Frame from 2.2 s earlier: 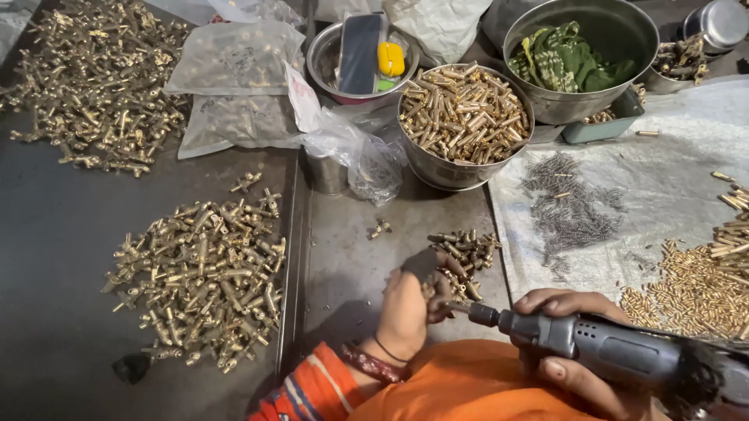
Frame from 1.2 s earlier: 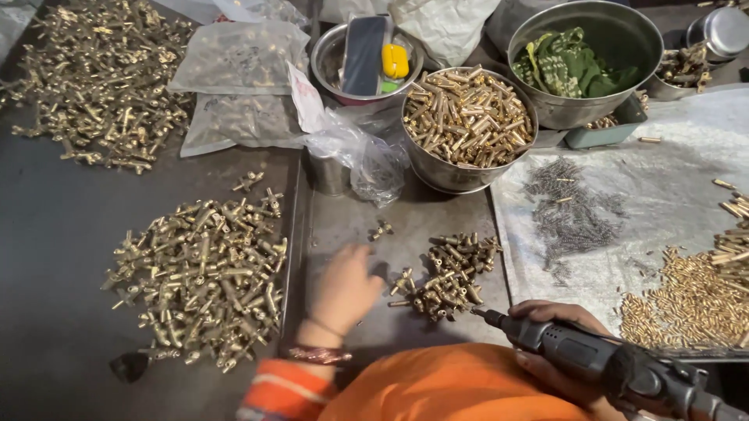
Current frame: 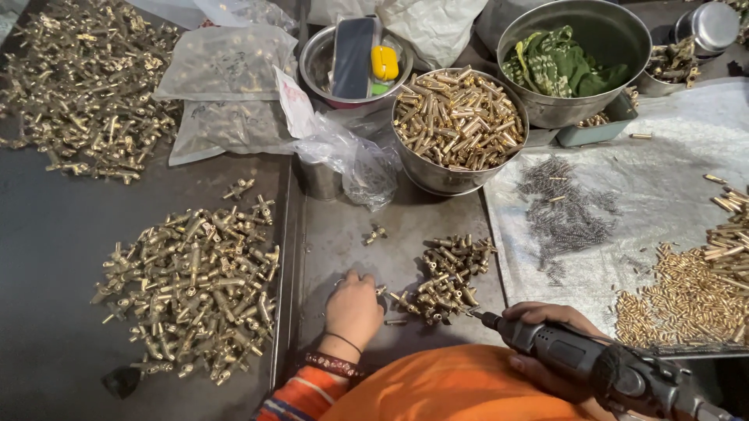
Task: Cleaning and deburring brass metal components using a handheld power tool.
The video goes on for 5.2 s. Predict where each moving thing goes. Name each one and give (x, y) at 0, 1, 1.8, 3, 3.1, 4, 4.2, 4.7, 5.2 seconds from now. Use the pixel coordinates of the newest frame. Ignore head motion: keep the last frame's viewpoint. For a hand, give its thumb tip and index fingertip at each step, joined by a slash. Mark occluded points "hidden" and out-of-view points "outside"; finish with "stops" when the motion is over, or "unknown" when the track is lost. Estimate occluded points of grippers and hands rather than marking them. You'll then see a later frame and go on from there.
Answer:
handheld power grinder: (591, 361) (596, 364) (614, 363) (585, 339) (582, 339) (571, 355) (562, 358) (573, 355) (625, 351)
brass cross fitting: (382, 291) (379, 282) (440, 298) (423, 282) (424, 282) hidden hidden hidden hidden
brass cross fitting: hidden hidden hidden hidden hidden (388, 301) (397, 297) (425, 283) (446, 278)
left hand: (371, 304)/(368, 289) (373, 298)/(377, 276) (434, 263)/(450, 292) (411, 256)/(434, 259) (410, 258)/(435, 260) (372, 309)/(383, 296) (385, 282)/(388, 273) (430, 257)/(430, 276) (442, 234)/(470, 275)
right hand: (514, 358)/(527, 318) (516, 356)/(532, 318) (536, 375)/(544, 324) (522, 356)/(524, 299) (517, 356)/(519, 302) (499, 355)/(514, 309) (491, 354)/(509, 311) (504, 359)/(518, 309) (550, 363)/(563, 312)

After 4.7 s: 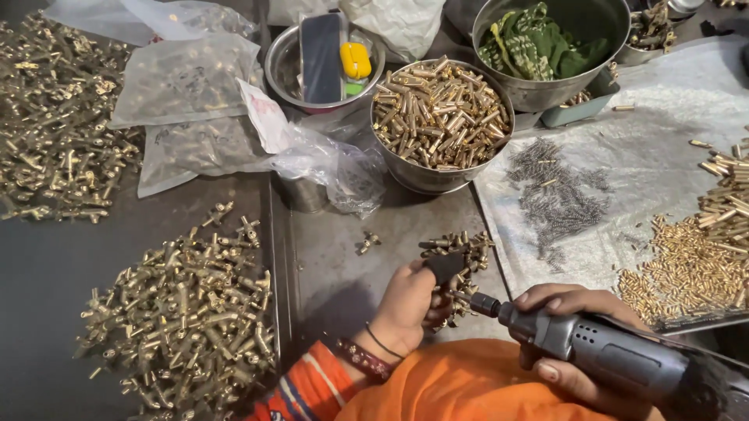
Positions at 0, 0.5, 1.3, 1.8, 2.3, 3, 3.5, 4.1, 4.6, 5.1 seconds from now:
handheld power grinder: (614, 353) (667, 343) (705, 296) (700, 281) (678, 310) (697, 335) (706, 354) (722, 406) (717, 341) (717, 352)
brass cross fitting: (444, 290) (468, 285) (512, 303) hidden hidden hidden hidden hidden hidden hidden
brass cross fitting: hidden hidden hidden hidden (434, 272) (484, 316) (487, 318) (499, 336) (489, 314) (494, 326)
left hand: (445, 262)/(448, 282) (456, 240)/(492, 278) (499, 279)/(525, 265) (326, 295)/(318, 278) (432, 294)/(423, 265) (478, 274)/(502, 306) (491, 284)/(514, 309) (513, 300)/(536, 321) (480, 272)/(510, 294) (491, 282)/(520, 293)
right hand: (541, 363)/(550, 312) (589, 363)/(597, 309) (660, 322)/(632, 270) (647, 303)/(644, 259) (616, 335)/(610, 292) (633, 368)/(623, 311) (639, 392)/(633, 334) outside/(642, 390) (656, 374)/(648, 316) (646, 388)/(639, 328)

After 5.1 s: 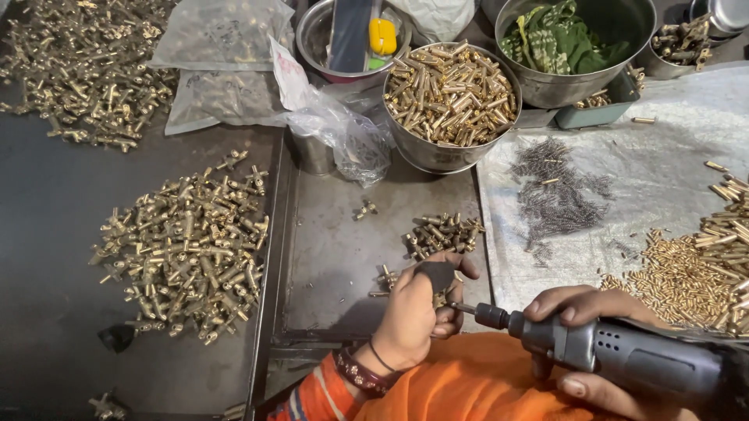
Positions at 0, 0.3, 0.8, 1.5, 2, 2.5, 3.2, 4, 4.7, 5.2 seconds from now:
handheld power grinder: (632, 354) (616, 391) (534, 369) (610, 397) (650, 348) (638, 366) (627, 370) (616, 364) (640, 339) (627, 352)
brass cross fitting: hidden hidden hidden hidden hidden hidden hidden (390, 277) (445, 291) (456, 291)
left hand: (446, 259)/(470, 274) (456, 256)/(487, 289) (465, 273)/(486, 298) (460, 266)/(485, 295) (459, 258)/(487, 277) (457, 267)/(483, 280) (443, 278)/(466, 292) (386, 289)/(384, 260) (456, 264)/(456, 280) (454, 258)/(472, 286)
right hand: (561, 377)/(567, 321) (549, 410)/(563, 371) outside/(539, 406) (589, 406)/(566, 383) (584, 374)/(592, 316) (562, 389)/(578, 328) (549, 387)/(563, 341) (542, 372)/(555, 329) (567, 353)/(582, 302) (553, 365)/(565, 319)

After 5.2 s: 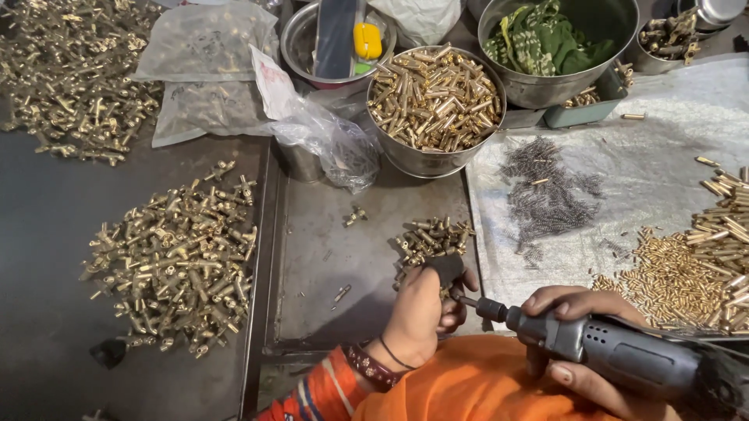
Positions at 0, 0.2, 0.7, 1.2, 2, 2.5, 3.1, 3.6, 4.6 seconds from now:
handheld power grinder: (623, 350) (625, 351) (619, 341) (630, 345) (616, 351) (618, 350) (613, 343) (620, 350) (524, 363)
left hand: (449, 260)/(467, 287) (441, 249)/(467, 284) (443, 265)/(466, 274) (437, 263)/(460, 275) (439, 266)/(461, 278) (443, 272)/(457, 271) (451, 268)/(469, 286) (446, 252)/(469, 281) (468, 272)/(485, 295)
right hand: (550, 365)/(561, 318) (550, 366)/(562, 318) (555, 361)/(557, 310) (561, 361)/(567, 312) (544, 365)/(550, 317) (543, 363)/(554, 314) (547, 358)/(548, 305) (557, 367)/(558, 310) (548, 418)/(529, 397)

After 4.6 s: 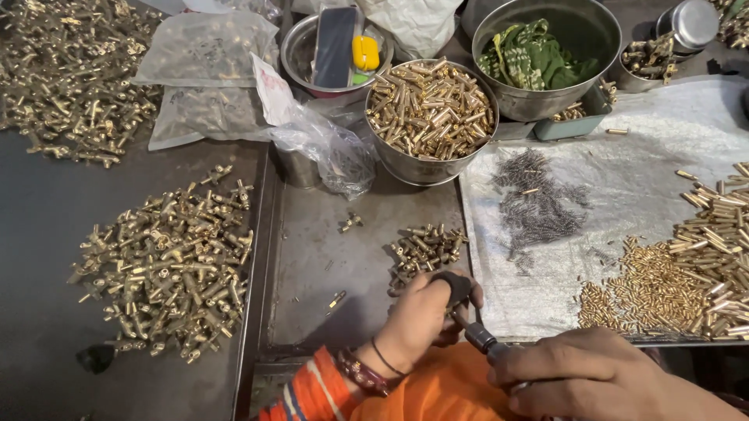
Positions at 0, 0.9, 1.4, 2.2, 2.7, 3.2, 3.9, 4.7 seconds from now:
handheld power grinder: (515, 368) (617, 320) (602, 321) (620, 361) (616, 375) (620, 321) (621, 320) (619, 338)
brass cross fitting: (454, 305) hidden hidden (448, 280) (448, 287) stops
left hand: (460, 280)/(475, 302) (584, 369)/(580, 291) (588, 356)/(590, 289) (447, 251)/(466, 268) (449, 246)/(475, 277) (436, 250)/(464, 260) (441, 255)/(466, 261) (441, 258)/(465, 264)
right hand: outside/(520, 401) (527, 349)/(523, 327) (533, 350)/(528, 332) (556, 361)/(569, 314) (545, 380)/(558, 330) (581, 334)/(573, 286) (578, 323)/(569, 282) (565, 346)/(565, 294)

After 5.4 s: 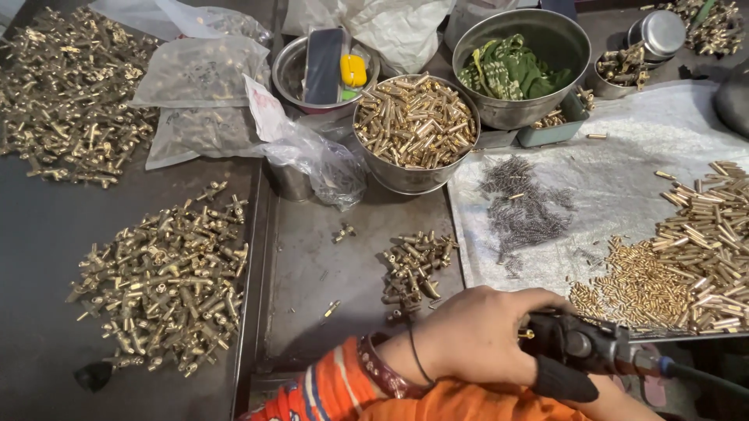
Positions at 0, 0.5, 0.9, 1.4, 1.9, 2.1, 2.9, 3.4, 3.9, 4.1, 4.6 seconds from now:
handheld power grinder: (573, 340) (588, 328) (626, 349) (617, 350) (620, 359) (621, 353) (617, 331) (620, 345) (617, 339) (615, 338) (591, 364)
brass cross fitting: (525, 333) (478, 302) (449, 284) (451, 285) (447, 286) (445, 288) (450, 289) (451, 293) hidden hidden hidden
left hand: (566, 383)/(566, 316) (510, 296)/(518, 274) (443, 263)/(470, 273) (452, 255)/(475, 274) (446, 246)/(480, 276) (438, 246)/(475, 271) (440, 266)/(466, 263) (439, 268)/(467, 270) (393, 285)/(387, 280) (218, 254)/(217, 263) (386, 334)/(386, 296)
right hand: (497, 378)/(507, 343) (507, 355)/(523, 312) (561, 366)/(594, 287) (546, 360)/(563, 311) (551, 376)/(565, 322) (556, 370)/(569, 315) (561, 347)/(569, 296) (554, 361)/(560, 310) (550, 355)/(557, 306) (545, 347)/(555, 305) (517, 370)/(525, 327)

